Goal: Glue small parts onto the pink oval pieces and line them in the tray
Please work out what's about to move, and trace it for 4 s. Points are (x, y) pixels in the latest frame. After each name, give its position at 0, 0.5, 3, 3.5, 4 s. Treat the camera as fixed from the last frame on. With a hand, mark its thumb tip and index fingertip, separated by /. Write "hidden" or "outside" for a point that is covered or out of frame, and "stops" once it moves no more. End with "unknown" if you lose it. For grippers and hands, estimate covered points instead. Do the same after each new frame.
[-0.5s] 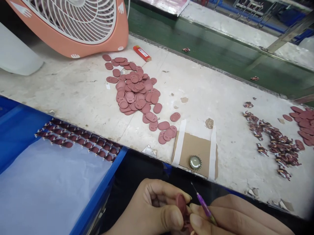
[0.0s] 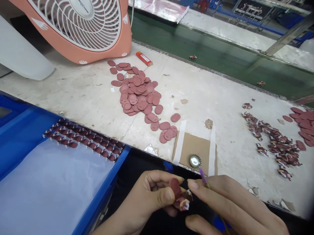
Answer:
purple-tipped glue applicator stick: (218, 212) (200, 190) hidden hidden hidden
pink oval base: (176, 191) (176, 192) (70, 154) (79, 148) (79, 148)
small brown and white figurine: (184, 201) (182, 206) (66, 154) (75, 147) (75, 147)
left hand: (177, 190)/(181, 184) (172, 188)/(179, 177) (76, 150)/(73, 150) (140, 162)/(139, 148) (168, 158)/(165, 139)
right hand: (194, 206)/(190, 189) (191, 200)/(184, 196) unknown

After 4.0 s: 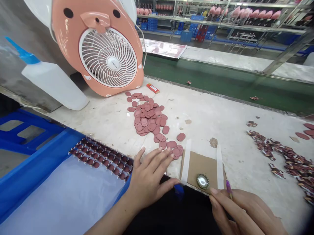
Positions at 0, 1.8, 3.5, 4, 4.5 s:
purple-tipped glue applicator stick: hidden (270, 214) (260, 206) (261, 212) (264, 219)
pink oval base: (175, 153) hidden (186, 200) stops

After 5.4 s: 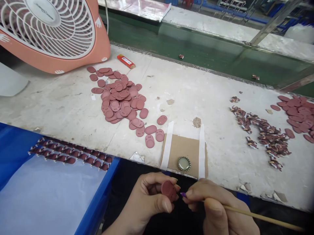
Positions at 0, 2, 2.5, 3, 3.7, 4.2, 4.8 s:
purple-tipped glue applicator stick: hidden (295, 222) outside outside (228, 232) (224, 234) (218, 234)
pink oval base: (169, 191) hidden hidden (176, 214) (168, 211) (170, 209) (168, 206)
small brown and white figurine: hidden (262, 170) (263, 206) (209, 217) (181, 205) (177, 208) (174, 208)

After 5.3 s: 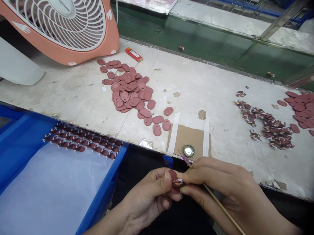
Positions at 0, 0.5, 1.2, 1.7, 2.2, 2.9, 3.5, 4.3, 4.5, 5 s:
purple-tipped glue applicator stick: (217, 200) (215, 200) (213, 200) (215, 192) (218, 180) (211, 196) (209, 190) (207, 188) (207, 188) (204, 192)
pink oval base: (174, 181) (172, 180) (169, 182) (162, 204) (152, 177) (157, 187) (156, 180) (159, 176) (159, 176) (153, 174)
small brown and white figurine: (179, 183) (176, 181) (173, 183) (165, 180) (154, 175) (159, 186) (156, 176) (157, 172) (157, 173) (152, 173)
left hand: (174, 173)/(179, 181) (172, 173)/(178, 178) (170, 174)/(175, 181) (179, 211)/(174, 212) (146, 166)/(164, 175) (151, 175)/(166, 184) (154, 170)/(162, 177) (157, 163)/(160, 172) (156, 163)/(159, 172) (147, 164)/(158, 170)

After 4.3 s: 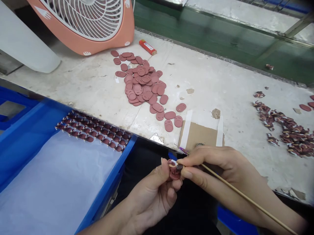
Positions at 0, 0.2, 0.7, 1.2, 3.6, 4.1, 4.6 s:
pink oval base: (174, 170) (173, 170) (171, 167) (158, 157) (92, 147) (93, 145) (95, 142)
small brown and white figurine: (176, 166) (176, 166) (176, 166) (158, 157) (86, 147) (89, 144) (92, 141)
left hand: (167, 158)/(173, 167) (166, 158)/(172, 167) (162, 158)/(172, 165) (149, 145)/(166, 155) (93, 146)/(90, 144) (89, 138)/(82, 132) (164, 145)/(170, 142)
right hand: (181, 167)/(178, 174) (180, 168)/(177, 175) (183, 169)/(176, 163) (196, 164)/(188, 157) unknown

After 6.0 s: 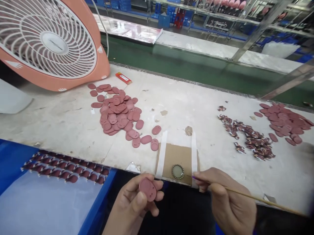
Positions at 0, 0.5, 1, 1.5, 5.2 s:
purple-tipped glue applicator stick: (240, 193) (239, 214) (234, 213) (229, 212) (243, 120)
pink oval base: (148, 189) (161, 192) (164, 198) (162, 195) hidden
left hand: (145, 188)/(151, 177) (165, 194)/(165, 182) (170, 205)/(170, 187) (165, 199)/(167, 184) unknown
right hand: (213, 184)/(197, 175) (234, 210)/(204, 197) unknown

